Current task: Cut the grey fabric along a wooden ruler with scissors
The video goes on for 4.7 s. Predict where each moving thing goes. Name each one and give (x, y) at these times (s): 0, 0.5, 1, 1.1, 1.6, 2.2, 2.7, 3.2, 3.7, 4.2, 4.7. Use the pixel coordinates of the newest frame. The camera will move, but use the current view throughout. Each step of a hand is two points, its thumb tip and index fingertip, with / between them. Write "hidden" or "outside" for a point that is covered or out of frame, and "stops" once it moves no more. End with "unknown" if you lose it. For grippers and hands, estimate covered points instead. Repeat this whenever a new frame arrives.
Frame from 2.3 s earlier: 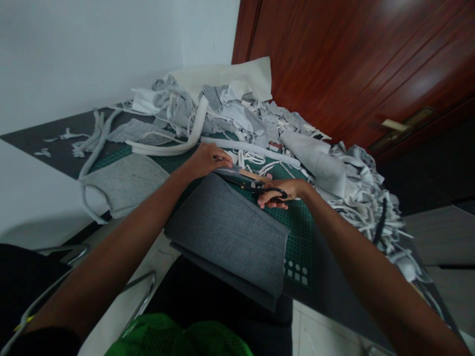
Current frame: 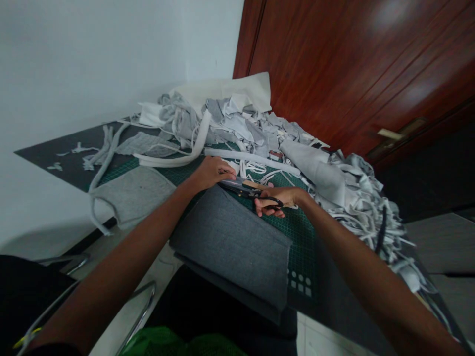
black-handled scissors: (253, 194) (252, 194) (252, 194) (253, 194) (253, 194) (274, 206) (290, 210) (294, 212) (299, 214) stops
narrow grey fabric strip: (237, 181) (237, 182) (238, 181) (238, 181) (237, 181) (239, 178) (236, 180) (241, 186) (243, 181) (374, 170) hidden
left hand: (236, 177)/(234, 177) (237, 176)/(236, 177) (239, 176)/(236, 177) (239, 177)/(236, 177) (237, 175)/(234, 178) (237, 175)/(236, 173) (226, 172)/(236, 171) (228, 180)/(232, 182) (236, 177)/(235, 181) (239, 185)/(236, 189) (241, 184)/(232, 191)
right hand: (250, 206)/(259, 217) (250, 207)/(258, 216) (250, 208)/(259, 215) (250, 208)/(259, 215) (248, 208)/(258, 214) (293, 231)/(295, 225) (317, 225)/(304, 222) (280, 206)/(271, 202) (255, 181)/(254, 182) (410, 167)/(417, 157) (244, 268)/(232, 260)

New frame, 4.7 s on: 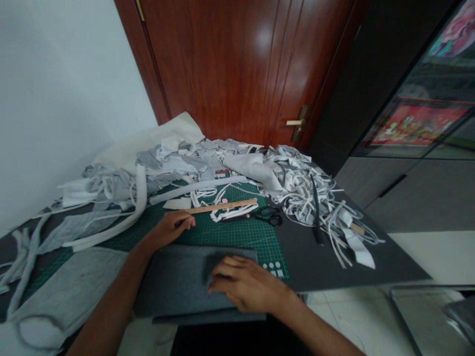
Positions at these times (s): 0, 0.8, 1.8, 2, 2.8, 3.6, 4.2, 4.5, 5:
folded grey fabric: (199, 282) (207, 276) (206, 272) (206, 271) (204, 277) (202, 280) (202, 280) (202, 280) (200, 285)
wooden ruler: (216, 208) (213, 208) (213, 208) (213, 208) (209, 208) (217, 208) (204, 253) (209, 238) (215, 249)
left hand: (193, 219)/(191, 228) (200, 234)/(204, 228) (189, 226)/(197, 226) (184, 220)/(193, 222) (196, 235)/(194, 223) (188, 227)/(187, 216) (188, 225)/(187, 224) (189, 219)/(190, 222) (196, 229)/(196, 238)
right hand: (220, 295)/(207, 294) (220, 222)/(217, 221) (221, 219)/(217, 221) (220, 219)/(217, 220) (242, 205)/(239, 202) (254, 218)/(245, 218) (256, 257)/(237, 250) (247, 242)/(234, 237) (245, 261)/(234, 259)

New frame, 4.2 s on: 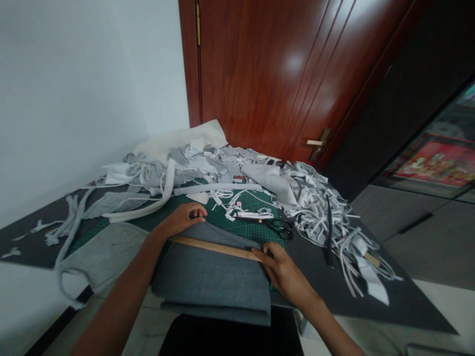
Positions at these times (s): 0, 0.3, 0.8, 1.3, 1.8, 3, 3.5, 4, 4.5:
wooden ruler: (215, 247) (221, 235) (225, 247) (225, 224) (213, 223) (215, 218) (216, 219) (218, 219) (223, 222)
left hand: (206, 219)/(204, 218) (209, 212)/(208, 215) (215, 223)/(211, 232) (212, 222)/(212, 223) (183, 216)/(185, 213) (216, 217)/(217, 220) (218, 217)/(217, 220) (218, 216)/(219, 219) (220, 218)/(226, 220)
right hand: (265, 262)/(248, 251) (257, 246)/(245, 239) (253, 264)/(243, 259) (251, 229)/(244, 225) (253, 227)/(247, 225) (248, 221)/(245, 220) (262, 212)/(257, 206) (277, 206)/(271, 207) (240, 202)/(235, 200)

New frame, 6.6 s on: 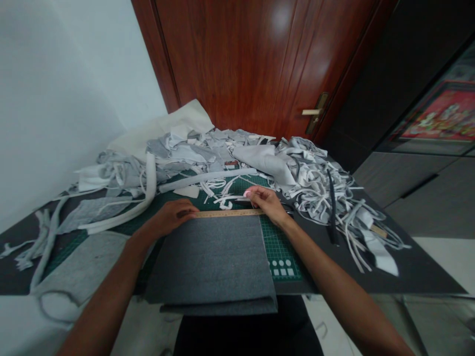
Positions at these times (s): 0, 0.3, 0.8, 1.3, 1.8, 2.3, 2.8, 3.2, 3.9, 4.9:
pink tailor's chalk: (247, 195) (240, 200) (205, 218) (205, 217) (210, 217) (227, 216) (247, 213) (262, 211) (224, 215) (234, 217)
right hand: (246, 192)/(244, 195) (239, 201)/(237, 202) (208, 221)/(205, 221) (204, 217)/(204, 219) (212, 217)/(213, 220) (229, 216)/(229, 218) (249, 214)/(247, 215) (265, 213)/(262, 215) (225, 216)/(222, 216) (235, 218)/(230, 217)

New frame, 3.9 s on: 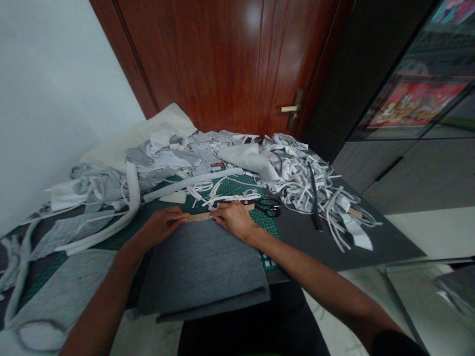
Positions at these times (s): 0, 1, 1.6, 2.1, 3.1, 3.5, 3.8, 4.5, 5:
pink tailor's chalk: (213, 218) (223, 218) hidden hidden (222, 217) (201, 208) (190, 204) (191, 204) hidden
left hand: (187, 218)/(192, 218) (184, 219)/(191, 218) (180, 222)/(187, 223) (178, 222)/(183, 225) (179, 222)/(188, 217) (178, 222)/(188, 217) (177, 221)/(187, 218) (156, 225)/(166, 224) (149, 229)/(164, 229)
right hand: (214, 218)/(212, 219) (224, 219)/(219, 219) (182, 228)/(182, 228) (183, 225)/(181, 224) (224, 216)/(223, 218) (200, 209)/(199, 211) (188, 205)/(188, 206) (191, 205)/(190, 204) (164, 229)/(164, 232)

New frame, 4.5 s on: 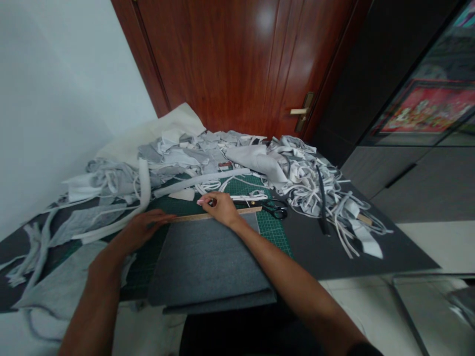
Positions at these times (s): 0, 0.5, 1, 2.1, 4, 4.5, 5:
pink tailor's chalk: (200, 202) hidden hidden (239, 188) (270, 184) stops
right hand: (200, 203)/(199, 202) (173, 224)/(173, 227) (176, 222)/(175, 227) (237, 191)/(236, 188) unknown

